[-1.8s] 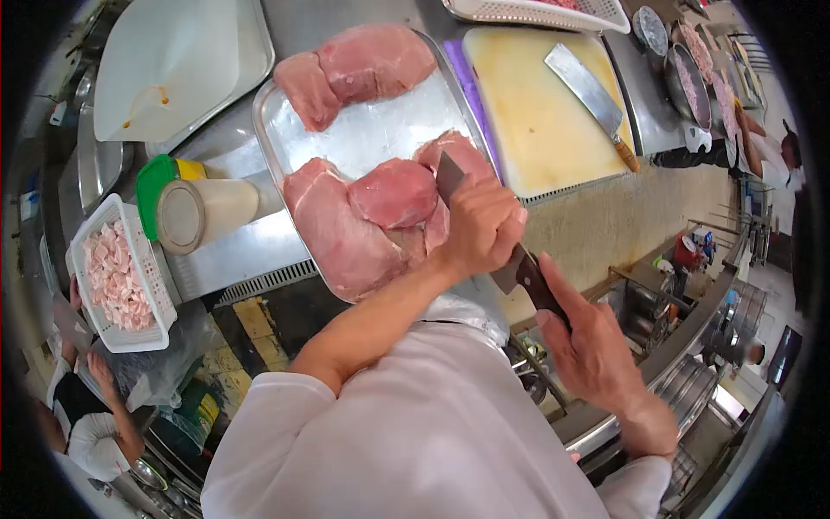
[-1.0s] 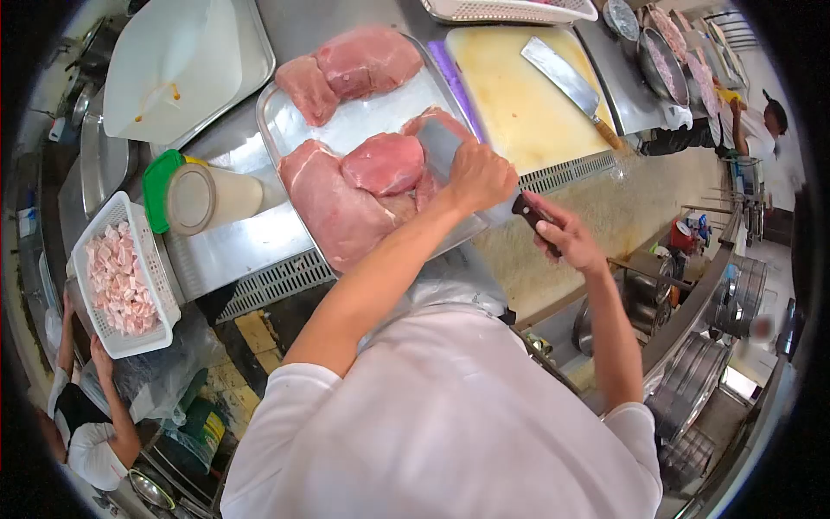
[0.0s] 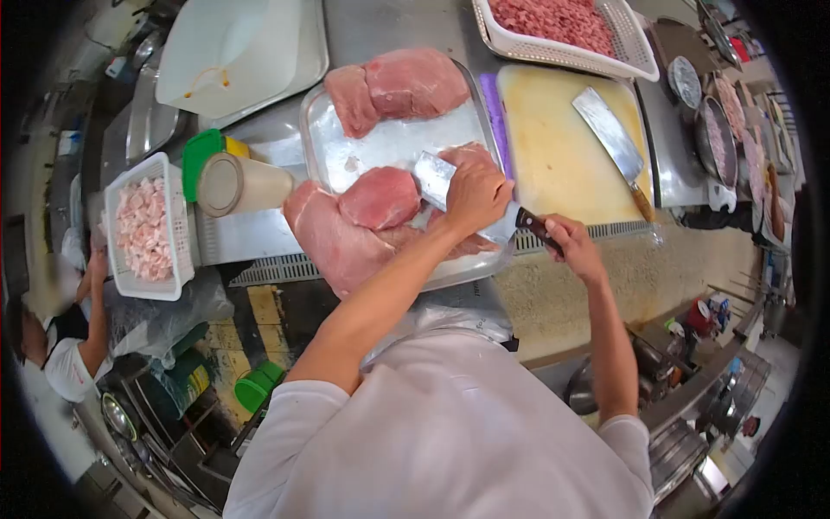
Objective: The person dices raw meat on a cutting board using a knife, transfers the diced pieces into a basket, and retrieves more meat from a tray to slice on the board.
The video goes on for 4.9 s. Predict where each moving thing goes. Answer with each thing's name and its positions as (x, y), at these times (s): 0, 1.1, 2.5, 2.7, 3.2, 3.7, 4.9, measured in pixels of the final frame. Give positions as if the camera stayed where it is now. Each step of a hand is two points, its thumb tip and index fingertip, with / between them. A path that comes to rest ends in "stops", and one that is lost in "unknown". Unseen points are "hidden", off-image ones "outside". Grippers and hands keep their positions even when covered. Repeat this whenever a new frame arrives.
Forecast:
black-handled knife: (490, 214) (451, 184) (401, 177) (427, 160) (499, 226) (491, 250) (468, 248)
round dark-pink chunk of meat: (380, 197) (380, 197) (380, 197) (380, 197) (380, 197) (377, 155) (395, 155)
large pale-pink slab of meat: (336, 241) (355, 245) (386, 269) (383, 259) (367, 234) (364, 240) (364, 240)
left hand: (508, 186)/(502, 191) (334, 196)/(308, 168) (388, 259)/(344, 220) (382, 263)/(346, 217) (342, 198)/(318, 174) (374, 181)/(373, 126) (400, 168)/(399, 126)
right hand: (547, 222)/(534, 228) (452, 269)/(458, 259) (457, 287)/(458, 278) (478, 263)/(480, 254) (514, 311)/(517, 306) (504, 323)/(510, 318) (476, 327)/(479, 327)

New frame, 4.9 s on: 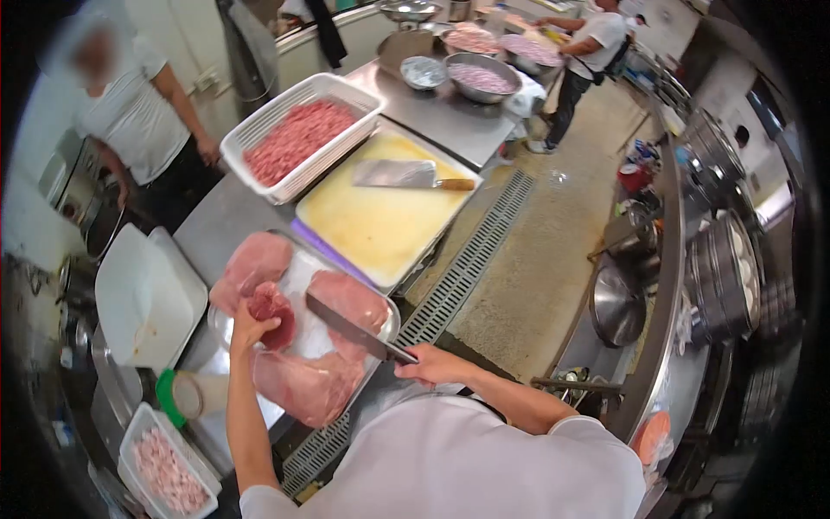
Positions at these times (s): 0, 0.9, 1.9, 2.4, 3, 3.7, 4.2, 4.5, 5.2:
black-handled knife: (361, 333) (364, 339) (303, 337) stops
wooden-handled cleaver: (409, 175) (409, 175) (409, 175) (409, 172) (424, 170) (427, 155) (421, 158) (393, 171) (416, 161)
round dark-pink chunk of meat: (271, 315) (275, 304) (317, 257) (383, 190) (382, 189) (408, 168) (405, 175) stops
left hand: (279, 320)/(262, 297) (273, 310)/(265, 300) (315, 273)/(290, 262) (379, 224)/(356, 205) (395, 212)/(360, 201) (396, 182)/(386, 173) (391, 184)/(383, 176) (391, 184)/(385, 177) (393, 185)/(388, 182)
right hand: (395, 372)/(404, 371) (397, 377)/(405, 373) (439, 217)/(439, 200) (456, 184)/(446, 174) (463, 190)/(457, 182) (469, 158)/(467, 167) (458, 158)/(459, 168) (425, 172)/(432, 179) (453, 162)/(454, 171)

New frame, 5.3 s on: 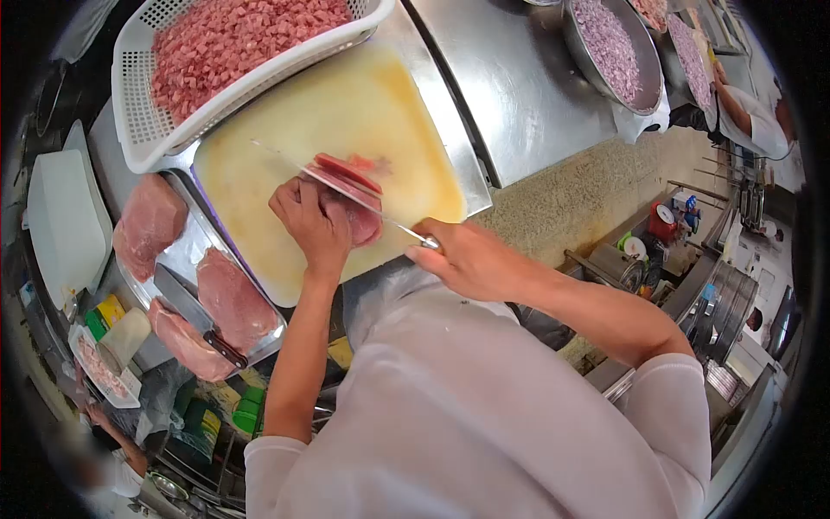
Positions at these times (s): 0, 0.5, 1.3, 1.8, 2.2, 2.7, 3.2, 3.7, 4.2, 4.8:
wooden-handled cleaver: (350, 197) (342, 191) (405, 224) (380, 217) (360, 203) (347, 203) (327, 190) (343, 211) (332, 193) (366, 236)
left hand: (322, 193)/(318, 181) (321, 198)/(319, 187) (319, 197)/(317, 187) (324, 213)/(320, 195) (321, 209)/(316, 188) (325, 210)/(317, 187) (317, 206)/(314, 191) stops
right hand: (412, 249)/(419, 231) (391, 242)/(403, 227) (456, 267)/(449, 246) (426, 263)/(430, 248) (420, 261)/(428, 246) (402, 257)/(405, 233) (378, 239)/(386, 220) (407, 270)/(406, 241) (378, 247)/(374, 216) (434, 294)/(434, 267)

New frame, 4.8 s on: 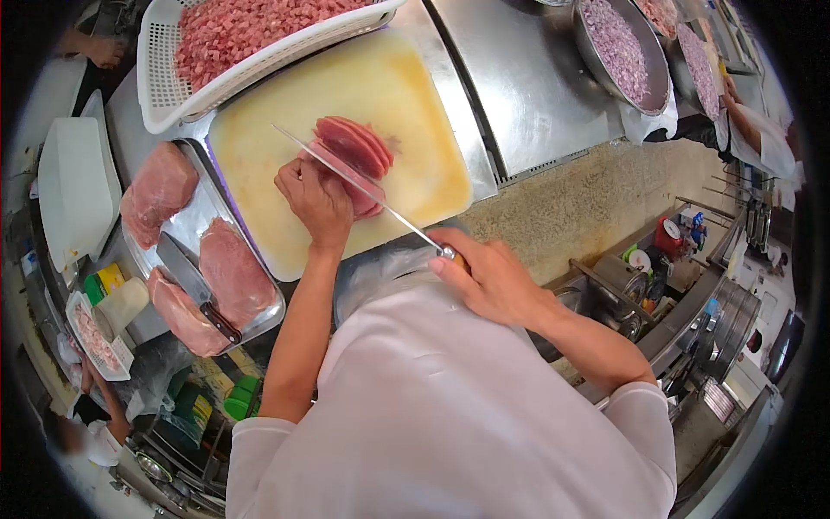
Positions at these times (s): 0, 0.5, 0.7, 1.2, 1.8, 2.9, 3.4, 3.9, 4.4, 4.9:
wooden-handled cleaver: (370, 195) (324, 161) (350, 182) (333, 167) (328, 161) (294, 140) (320, 164) (336, 174) (349, 187) (365, 193)
round dark-pink chunk of meat: (349, 165) (349, 158) (354, 163) (350, 161) (351, 163) (345, 148) (343, 151) (342, 162) stops
left hand: (321, 176)/(319, 161) (328, 175)/(320, 161) (333, 177)/(328, 166) (313, 166)/(315, 158) (311, 167)/(313, 158) (324, 168)/(309, 158) (313, 168)/(307, 165) (308, 182)/(306, 171) (307, 183)/(307, 173) (319, 180)/(308, 164)
right hand: (434, 261)/(436, 239) (369, 210)/(378, 198) (395, 242)/(406, 228) (377, 223)/(388, 213) (368, 224)/(370, 194) (328, 201)/(342, 186) (355, 224)/(369, 207) (374, 233)/(383, 216) (386, 247)/(397, 231) (402, 258)/(410, 234)

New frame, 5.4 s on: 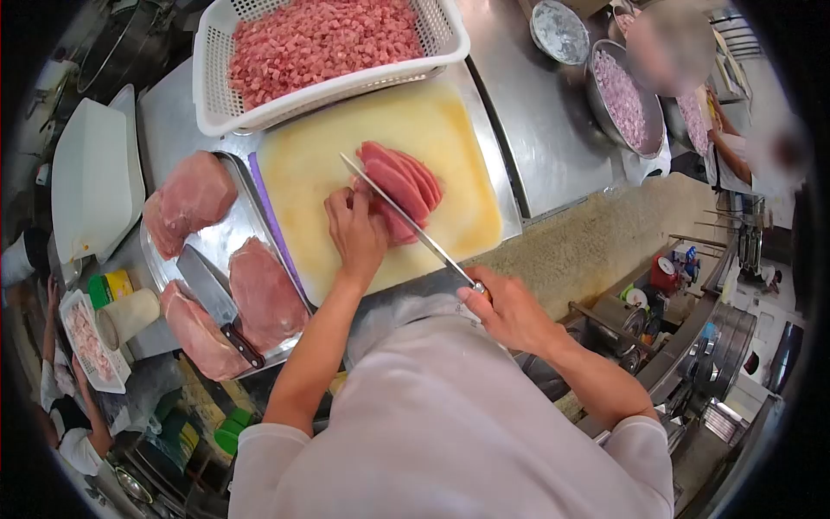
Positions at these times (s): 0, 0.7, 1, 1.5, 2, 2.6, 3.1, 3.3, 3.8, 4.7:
wooden-handled cleaver: (415, 227) (367, 189) (380, 203) (376, 209) (365, 196) (394, 227) (384, 229) (375, 225) (383, 216) (335, 194)
left hand: (371, 214)/(366, 184) (369, 213)/(365, 199) (368, 213)/(366, 198) (373, 213)/(365, 200) (357, 205)/(357, 196) (320, 189)/(316, 182) (370, 160)/(363, 160) (358, 153)/(352, 153) (362, 220)/(360, 217) (366, 224)/(366, 218)
right hand: (462, 291)/(467, 279) (404, 242)/(411, 229) (421, 255)/(427, 243) (417, 265)/(426, 248) (403, 251)/(416, 233) (439, 293)/(445, 282) (415, 285)/(430, 275) (406, 273)/(417, 260) (425, 272)/(432, 258) (374, 248)/(388, 230)

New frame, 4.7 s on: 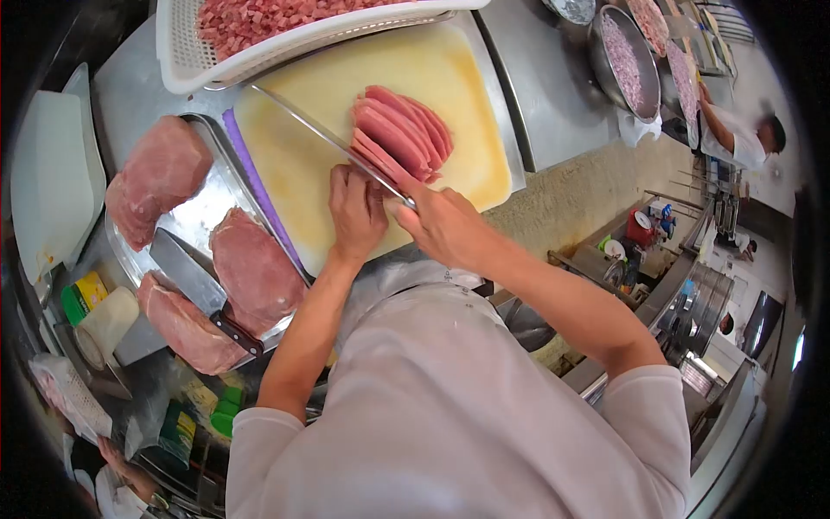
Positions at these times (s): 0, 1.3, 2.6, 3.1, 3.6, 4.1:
wooden-handled cleaver: (340, 148) (379, 188) (370, 179) (361, 171) (376, 156) (481, 126)
left hand: (374, 181)/(374, 175) (362, 179)/(363, 175) (364, 184)/(362, 180) (368, 186)/(364, 181) (364, 180)/(356, 175) (421, 167)/(348, 145)
right hand: (392, 209)/(403, 188) (433, 254)/(449, 246) (420, 242)/(438, 237) (410, 227)/(428, 225) (433, 230)/(437, 215) (497, 201)/(494, 189)

